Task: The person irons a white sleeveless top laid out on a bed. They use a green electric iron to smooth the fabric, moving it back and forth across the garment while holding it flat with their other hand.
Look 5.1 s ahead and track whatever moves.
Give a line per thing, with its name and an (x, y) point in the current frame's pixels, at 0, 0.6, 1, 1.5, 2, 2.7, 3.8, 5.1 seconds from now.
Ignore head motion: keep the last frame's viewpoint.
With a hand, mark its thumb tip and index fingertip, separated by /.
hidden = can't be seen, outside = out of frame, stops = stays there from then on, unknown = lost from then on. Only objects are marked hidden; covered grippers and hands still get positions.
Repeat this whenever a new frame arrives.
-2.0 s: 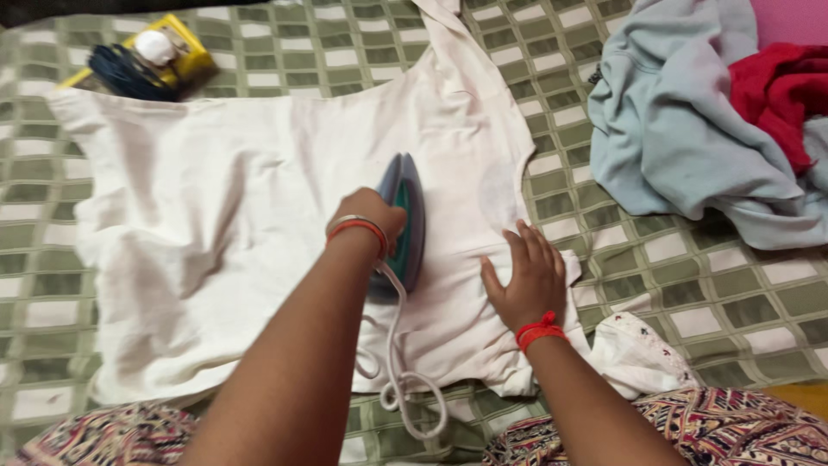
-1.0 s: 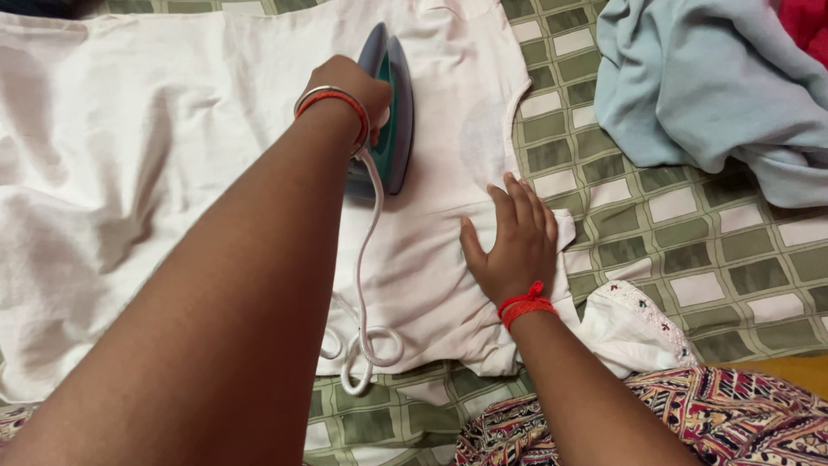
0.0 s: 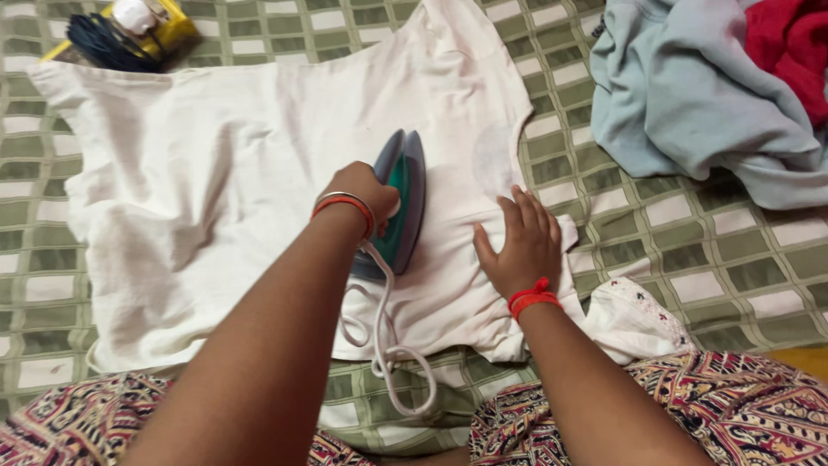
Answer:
green and grey electric iron: (392, 207) (408, 149) (414, 137) (403, 195) (410, 177) (439, 134) (407, 154) (384, 196)
left hand: (381, 200)/(384, 213) (402, 146)/(401, 155) (407, 135)/(409, 144) (391, 188)/(391, 199) (399, 169)/(399, 173) (439, 122)/(432, 126) (413, 138)/(405, 149) (394, 186)/(389, 197)

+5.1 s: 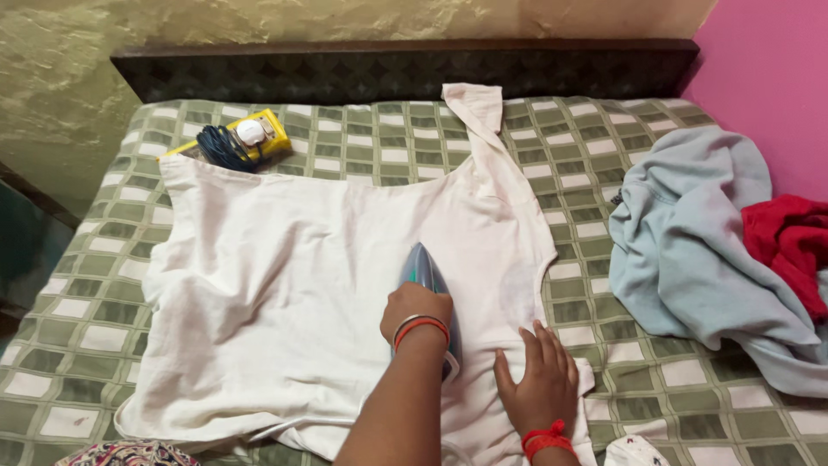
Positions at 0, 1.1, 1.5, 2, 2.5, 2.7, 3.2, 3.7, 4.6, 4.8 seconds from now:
green and grey electric iron: (423, 307) (420, 261) (406, 317) (399, 287) (388, 240) (387, 242) (376, 306) (375, 306) (374, 241) (375, 253)
left hand: (434, 299)/(426, 308) (428, 243)/(415, 251) (410, 305)/(401, 316) (401, 274)/(397, 286) (385, 223)/(383, 235) (385, 228)/(384, 240) (369, 295)/(371, 308) (367, 293)/(375, 307) (366, 230)/(371, 242) (370, 245)/(372, 258)

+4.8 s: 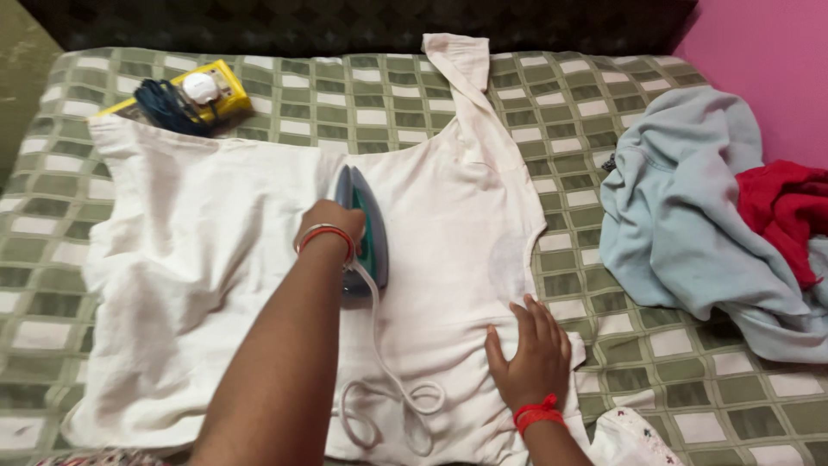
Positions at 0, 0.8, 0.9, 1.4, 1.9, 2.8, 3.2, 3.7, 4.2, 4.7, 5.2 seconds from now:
green and grey electric iron: (357, 230) (369, 254) (369, 242) (374, 205) (391, 262) (404, 216) (406, 224) (425, 277) (453, 243) (465, 226) (440, 276)
left hand: (351, 222)/(354, 236) (360, 244)/(365, 259) (361, 231)/(367, 247) (371, 191)/(370, 201) (391, 252)/(383, 258) (407, 201)/(401, 208) (414, 213)/(402, 209) (430, 268)/(424, 259) (450, 232)/(449, 223) (487, 214)/(473, 207) (465, 279)/(433, 263)

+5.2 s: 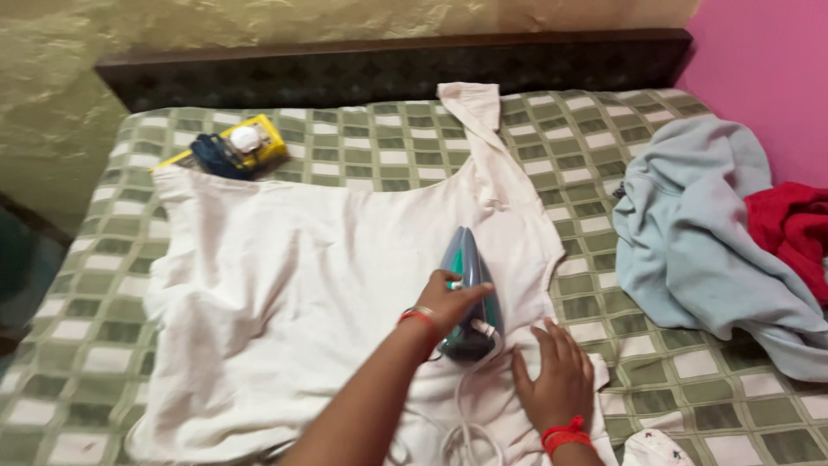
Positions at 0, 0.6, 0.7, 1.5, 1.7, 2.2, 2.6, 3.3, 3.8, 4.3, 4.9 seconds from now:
green and grey electric iron: (464, 295) (449, 294) (445, 294) (334, 293) (330, 276) (336, 294) (342, 363) (354, 318) (363, 294) (491, 344) (511, 301)
left hand: (488, 297)/(457, 284) (284, 330)/(266, 305) (285, 339)/(261, 305) (262, 350)/(242, 316) (268, 346)/(245, 314) (273, 345)/(248, 311) (280, 356)/(243, 310) (345, 403)/(321, 305) (349, 411)/(323, 303) (347, 413)/(323, 303) (360, 418)/(337, 303)
right hand: (517, 352)/(536, 328) (487, 276)/(488, 268) (456, 267)/(467, 269) (326, 265)/(355, 262) (324, 244)/(355, 243) (327, 263)/(346, 281) (334, 330)/(349, 359) (341, 285)/(360, 299) (352, 260)/(370, 272) (489, 305)/(506, 321) (512, 267)/(523, 283)

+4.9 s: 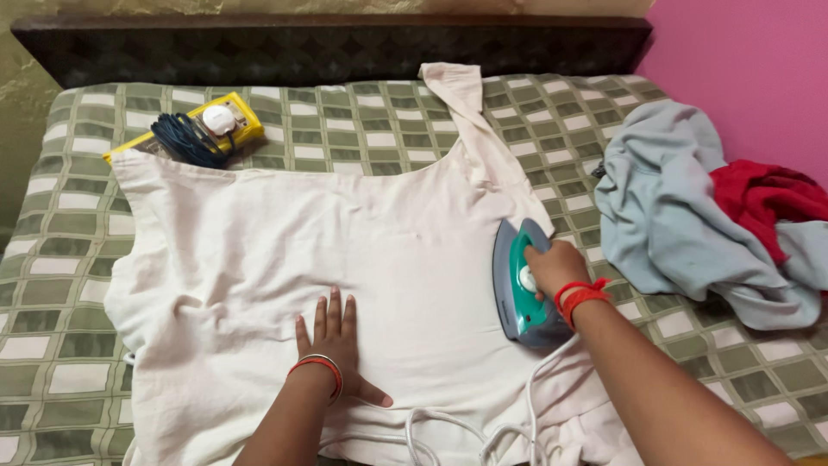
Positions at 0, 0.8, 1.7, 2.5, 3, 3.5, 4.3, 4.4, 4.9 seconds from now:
green and grey electric iron: (528, 283) (521, 299) (459, 330) (458, 314) (535, 323) (536, 278) (541, 305) (545, 316) (547, 307)
left hand: (387, 414)/(346, 295) (383, 411)/(343, 290) (398, 394)/(350, 293) (400, 391)/(350, 291) (392, 383)/(368, 288) (400, 385)/(371, 288) (394, 383)/(370, 293) (394, 380)/(371, 295) (401, 378)/(371, 297)
right hand: (527, 250)/(535, 265) (521, 266)/(528, 283) (449, 298)/(463, 311) (449, 283)/(464, 299) (534, 290)/(542, 310) (536, 245)/(543, 264) (545, 274)/(548, 300) (549, 283)/(549, 308) (554, 274)/(553, 292)

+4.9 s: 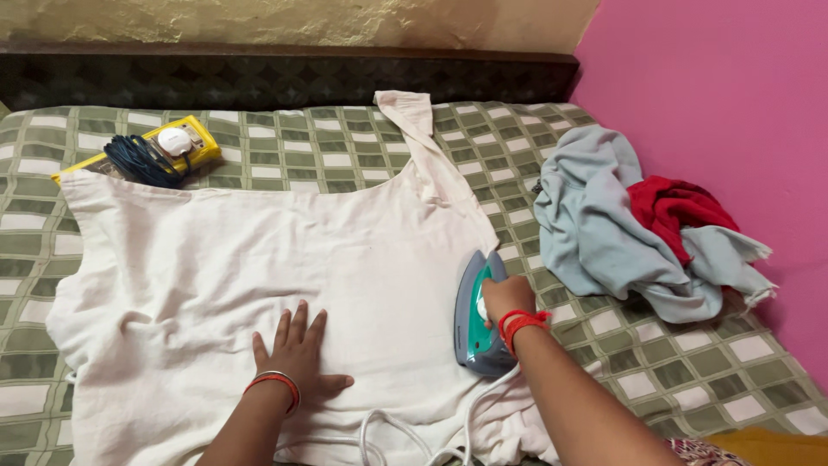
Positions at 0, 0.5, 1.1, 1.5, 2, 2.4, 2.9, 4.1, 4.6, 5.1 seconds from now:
green and grey electric iron: (484, 312) (482, 281) (475, 305) (445, 350) (418, 292) (408, 259) (406, 306) (354, 254) (362, 310) (356, 305)
left hand: (349, 388)/(320, 312) (357, 389)/(321, 309) (351, 388)/(315, 307) (346, 396)/(298, 310) (352, 393)/(300, 309) (354, 387)/(301, 306) (350, 392)/(297, 307) stops
right hand: (488, 282)/(489, 298) (488, 250)/(489, 269) (472, 273)/(481, 289) (432, 327)/(450, 340) (410, 264)/(421, 279) (402, 234)/(410, 250) (393, 283)/(406, 295) (341, 232)/(355, 244) (348, 285)/(361, 301) (342, 279)/(354, 296)

